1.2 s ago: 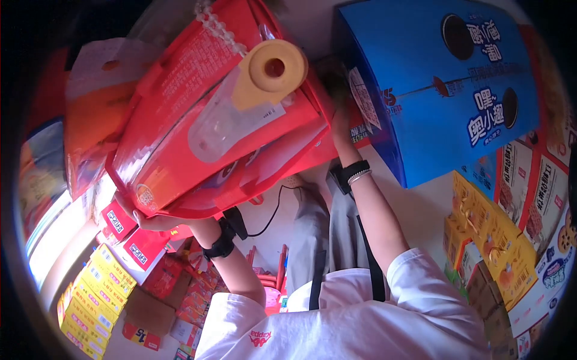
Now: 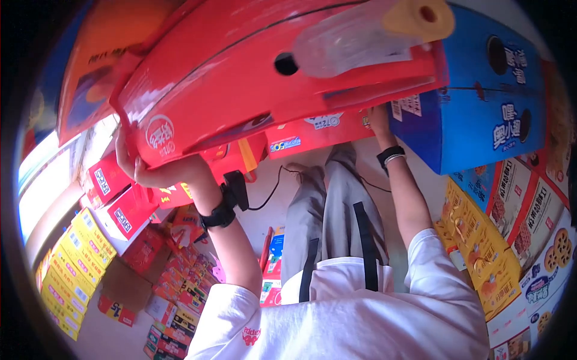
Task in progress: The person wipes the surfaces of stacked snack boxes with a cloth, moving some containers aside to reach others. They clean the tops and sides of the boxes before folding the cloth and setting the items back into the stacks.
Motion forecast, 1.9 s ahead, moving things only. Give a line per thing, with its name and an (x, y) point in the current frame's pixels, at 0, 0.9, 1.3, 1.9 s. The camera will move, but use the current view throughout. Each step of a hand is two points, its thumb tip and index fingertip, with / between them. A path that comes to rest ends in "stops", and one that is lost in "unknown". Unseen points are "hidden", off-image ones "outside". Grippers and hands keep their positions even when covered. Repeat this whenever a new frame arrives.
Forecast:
red gift box with attached plastic bottle: (270, 76) (284, 99) stops
olive-green cloth: hidden (273, 137) (297, 133) (346, 148)
left hand: (133, 160)/(118, 127) (253, 219)/(253, 205) (263, 229)/(262, 216) (261, 207)/(259, 198)
right hand: (366, 103)/(371, 87) (274, 155)/(271, 143) (308, 150)/(303, 135) (349, 146)/(364, 137)

